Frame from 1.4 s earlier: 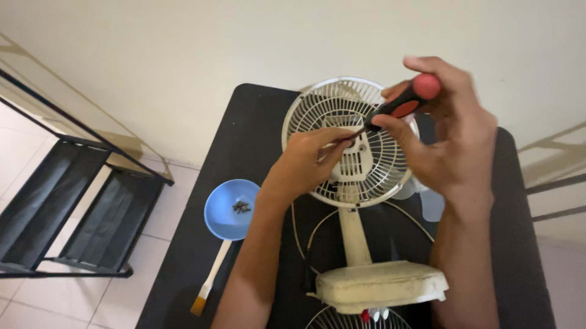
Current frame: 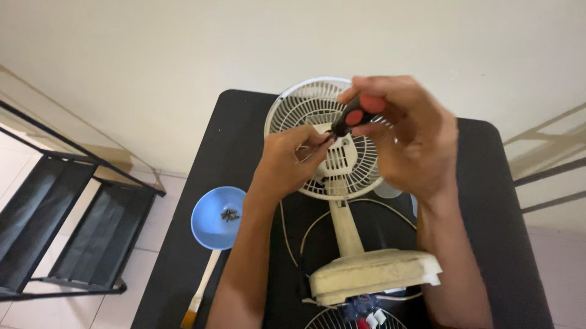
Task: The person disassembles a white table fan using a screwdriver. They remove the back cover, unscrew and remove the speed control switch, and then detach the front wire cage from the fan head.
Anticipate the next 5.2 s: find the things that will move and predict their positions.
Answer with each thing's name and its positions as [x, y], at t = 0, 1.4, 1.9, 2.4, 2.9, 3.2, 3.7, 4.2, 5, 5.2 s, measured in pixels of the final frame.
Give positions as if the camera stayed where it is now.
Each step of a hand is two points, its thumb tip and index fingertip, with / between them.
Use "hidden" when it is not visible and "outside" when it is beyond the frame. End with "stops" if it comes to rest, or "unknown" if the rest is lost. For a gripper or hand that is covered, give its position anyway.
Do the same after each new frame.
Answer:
red and black screwdriver: [351, 119] [354, 112] [357, 114] [355, 116] [362, 116] [343, 105] [362, 105] [364, 101] [374, 102] [365, 103]
left hand: [330, 144]/[322, 142] [335, 145]/[334, 132] [340, 145]/[332, 137] [341, 144]/[325, 137] [339, 144]/[325, 144] [342, 138]/[323, 137] [339, 141]/[331, 132] stops
right hand: [363, 122]/[362, 90] [350, 114]/[376, 81] [348, 116]/[376, 76] [335, 124]/[362, 71] [338, 117]/[376, 61] [345, 116]/[371, 63] [345, 114]/[376, 68] [352, 104]/[390, 52] [358, 103]/[409, 52] [356, 112]/[404, 45]

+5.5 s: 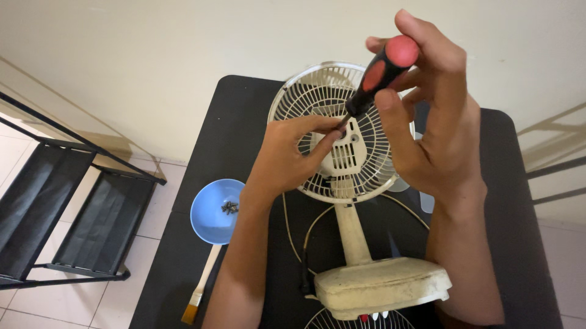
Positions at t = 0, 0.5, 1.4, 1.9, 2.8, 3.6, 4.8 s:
red and black screwdriver: [370, 88] [393, 107] [380, 91] [393, 94] [450, 131] [256, 227] [533, 153]
small dark screw: hidden hidden hidden [326, 143] [311, 136] [233, 214] hidden
left hand: [338, 135]/[343, 119] [347, 140]/[349, 126] [341, 136]/[340, 123] [318, 138]/[326, 131] [297, 139]/[305, 130] [226, 211]/[232, 207] [288, 149]/[247, 130]
right hand: [373, 97]/[414, 38] [360, 99]/[404, 32] [364, 99]/[420, 36] [376, 96]/[419, 42] [445, 145]/[506, 111] [256, 252]/[263, 214] [562, 127]/[525, 144]

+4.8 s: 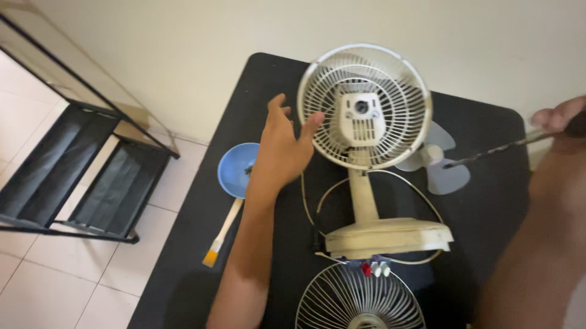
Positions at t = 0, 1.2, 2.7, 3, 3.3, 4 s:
red and black screwdriver: [554, 133] [497, 111] outside outside outside outside
white fan cage with plastic hub: [363, 112] [409, 84] outside outside outside outside
left hand: [321, 111]/[281, 92] [347, 88]/[357, 82] outside/[342, 328] outside/[329, 325] outside/[316, 301] [317, 328]/[304, 276]
right hand: [585, 108]/[548, 125] [475, 98]/[468, 110] outside outside outside outside

